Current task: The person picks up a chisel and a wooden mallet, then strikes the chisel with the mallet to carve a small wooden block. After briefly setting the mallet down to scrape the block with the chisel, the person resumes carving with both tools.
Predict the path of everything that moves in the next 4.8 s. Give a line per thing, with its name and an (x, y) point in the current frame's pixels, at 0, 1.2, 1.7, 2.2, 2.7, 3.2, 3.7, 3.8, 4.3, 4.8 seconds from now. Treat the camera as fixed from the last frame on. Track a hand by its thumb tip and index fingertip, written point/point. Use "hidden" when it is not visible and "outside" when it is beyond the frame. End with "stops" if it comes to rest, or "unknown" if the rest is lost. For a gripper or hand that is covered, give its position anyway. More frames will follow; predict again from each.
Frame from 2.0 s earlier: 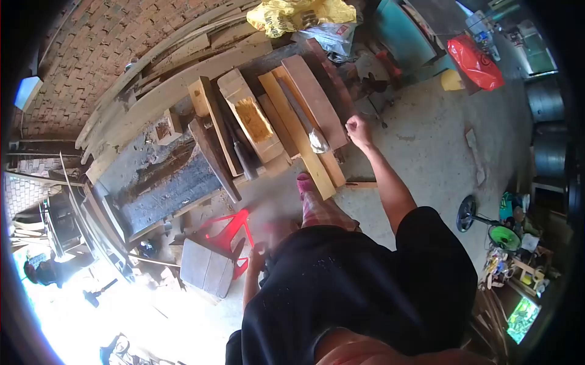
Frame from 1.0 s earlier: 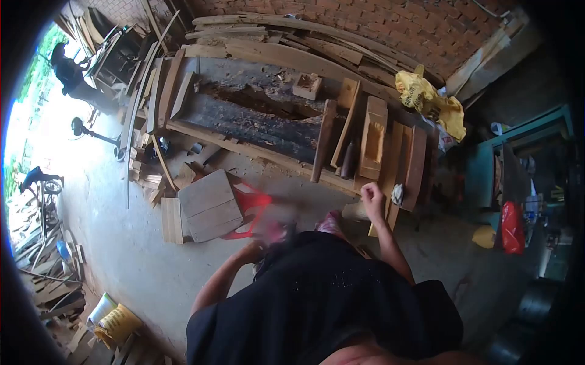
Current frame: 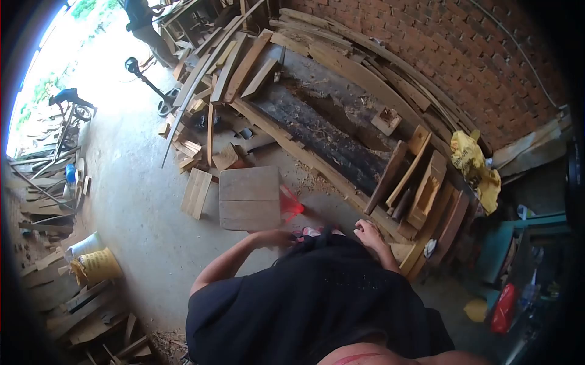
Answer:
left hand: (296, 244)/(296, 243) (331, 193)/(337, 191) (347, 174)/(351, 174) (326, 171)/(343, 160) (333, 143)/(337, 128) (283, 199)/(279, 196) unknown
right hand: (355, 232)/(357, 226) (377, 182)/(389, 181) (383, 178)/(395, 177) (305, 257)/(310, 261) (303, 263)/(307, 268) (295, 259)/(297, 259) (310, 248)/(305, 255) (310, 248)/(304, 254) (307, 237)/(305, 237) (328, 223)/(328, 228)

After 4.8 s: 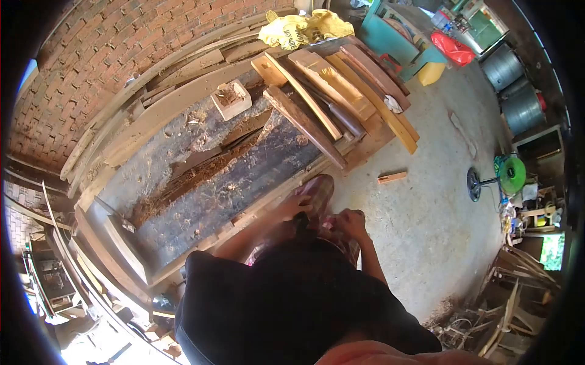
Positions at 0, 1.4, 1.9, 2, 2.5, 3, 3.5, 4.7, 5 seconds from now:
chisel with dark wooden handle: (336, 110) (336, 110) (339, 116) (318, 109) (271, 79) (260, 85) (263, 102) (261, 85) (270, 90)
long wooden club mallet: (305, 126) (294, 121) (326, 148) (331, 137) (341, 154) (341, 152) (329, 124) (381, 99) (304, 97)
left hand: (312, 209)/(310, 200) (347, 107)/(363, 97) (337, 122)/(347, 107) (333, 103)/(319, 93) (287, 77)/(266, 65) (266, 81)/(250, 72) (266, 88)/(253, 92) (258, 72)/(249, 79) (266, 78)/(258, 82)
right hand: (337, 216)/(340, 216) (318, 161)/(328, 147) (325, 182)/(333, 176) (329, 185)/(338, 178) (327, 190)/(337, 181) (326, 189)/(339, 175) (304, 158)/(314, 146) (339, 147)/(359, 121) (296, 137)/(312, 116)

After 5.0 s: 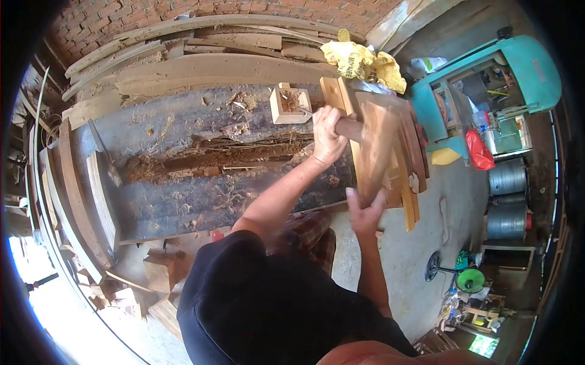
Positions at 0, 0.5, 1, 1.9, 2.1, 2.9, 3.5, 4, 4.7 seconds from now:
chisel with dark wooden handle: (336, 124) (330, 139) (331, 143) (334, 150) (326, 146) (329, 142) (326, 154) (337, 134) (329, 142)
long wooden club mallet: (375, 160) (370, 180) (396, 207) (375, 204) (376, 203) (425, 220) (357, 189) (389, 221) (396, 201)
left hand: (353, 120)/(344, 120) (347, 133)/(338, 132) (350, 148)/(346, 140) (345, 157)/(346, 147) (344, 150)/(341, 142) (348, 138)/(337, 135) (339, 156)/(334, 150) (348, 138)/(348, 129) (343, 147)/(339, 138)
right hand: (351, 192)/(372, 180) (350, 208)/(368, 198) (367, 226)/(381, 221) (353, 221)/(368, 210) (354, 223)/(368, 211) (379, 216)/(392, 203) (334, 212)/(353, 200) (361, 235)/(380, 222) (357, 216)/(379, 207)

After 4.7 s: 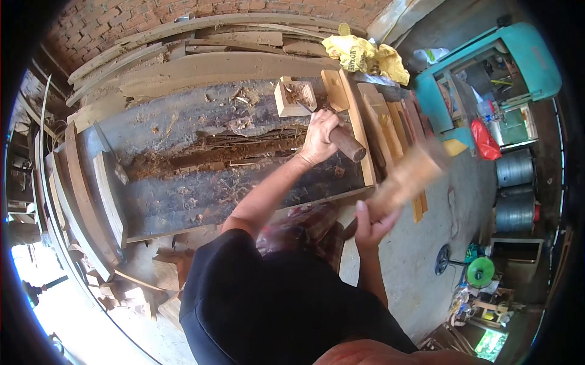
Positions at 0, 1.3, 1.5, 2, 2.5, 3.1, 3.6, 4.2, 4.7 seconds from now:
chisel with dark wooden handle: (331, 131) (329, 105) (326, 100) (334, 119) (332, 117) (332, 137) (343, 129) (333, 136) (331, 116)
long wooden club mallet: (400, 187) (396, 202) (391, 202) (391, 200) (373, 169) (417, 224) (402, 195) (371, 173) (393, 188)
left hand: (345, 136)/(341, 127) (342, 107)/(338, 102) (347, 100)/(337, 98) (355, 117)/(340, 114) (354, 117)/(341, 111) (346, 140)/(341, 133) (361, 132)/(352, 126) (346, 136)/(340, 130) (353, 118)/(341, 113)
right hand: (362, 204)/(384, 195) (369, 215)/(391, 202) (365, 216)/(386, 204) (364, 214)/(386, 201) (349, 189)/(375, 174) (363, 211)/(381, 193) (377, 208)/(398, 195) (355, 195)/(370, 186) (368, 201)/(385, 193)

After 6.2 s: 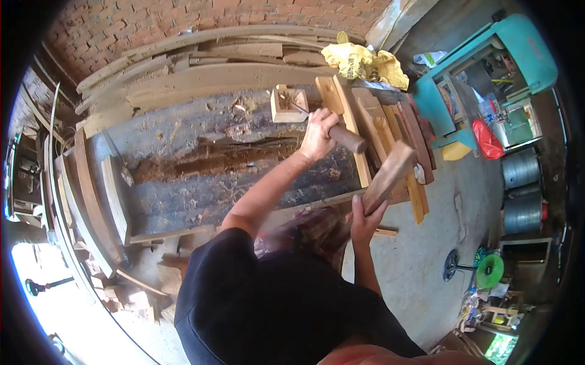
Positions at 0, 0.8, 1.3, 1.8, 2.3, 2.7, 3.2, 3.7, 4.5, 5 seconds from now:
chisel with dark wooden handle: (329, 129) (294, 182) (293, 182) (291, 179) (302, 184) (292, 178) (298, 182) (296, 182) (295, 169) (317, 187)
long wooden club mallet: (382, 184) (336, 149) (338, 160) stops
left hand: (336, 132)/(337, 125) (300, 185)/(306, 182) (300, 186)/(304, 183) (297, 179)/(297, 174) (320, 186)/(323, 178) (302, 178)/(305, 166) (301, 184)/(302, 178) (302, 189)/(309, 181) (301, 173)/(313, 165) (321, 192)/(336, 172)
right hand: (358, 197)/(375, 191) (342, 172)/(354, 159) (315, 235)/(316, 228) (313, 241)/(312, 235) (331, 258)/(332, 254) (333, 251)/(334, 249) (338, 252)/(336, 251) (331, 249)/(332, 248) (350, 201)/(350, 197) (326, 208)/(329, 188)

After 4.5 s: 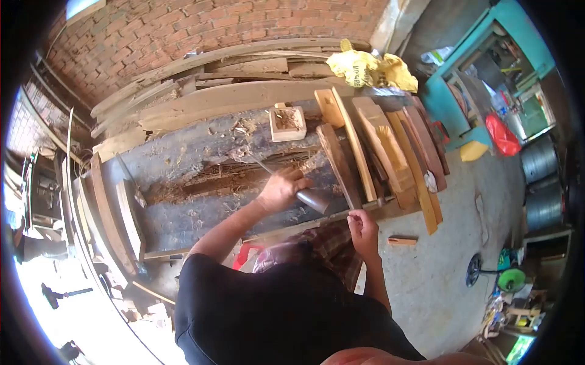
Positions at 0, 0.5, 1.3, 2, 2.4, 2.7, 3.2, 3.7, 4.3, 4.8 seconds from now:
chisel with dark wooden handle: (292, 189) (313, 206) (368, 243) (357, 244) (351, 240) (351, 241) (354, 246) (341, 240) (324, 216) (341, 148)
long wooden club mallet: (339, 167) (339, 167) (339, 167) (339, 167) (339, 167) (339, 167) (339, 167) (339, 167) (339, 167) (346, 185)
small hollowed square wooden block: (287, 123) (287, 123) (287, 127) (284, 129) (292, 124) (303, 132) (287, 124) stops
left hand: (299, 192)/(310, 184) (318, 210)/(331, 190) (322, 126)/(291, 98) (278, 134)/(284, 107) (309, 140)/(289, 109) (296, 145)/(302, 116) (297, 152)/(306, 120) (340, 245)/(360, 231) (336, 230)/(338, 215) (348, 150)/(350, 140)
right hand: (350, 218)/(351, 214) (322, 227)/(325, 206) (385, 262)/(386, 243) (368, 267)/(370, 250) (364, 263)/(366, 245) (365, 264)/(366, 245) (367, 266)/(369, 248) (337, 255)/(354, 237) (349, 232)/(365, 218) (340, 206)/(357, 205)

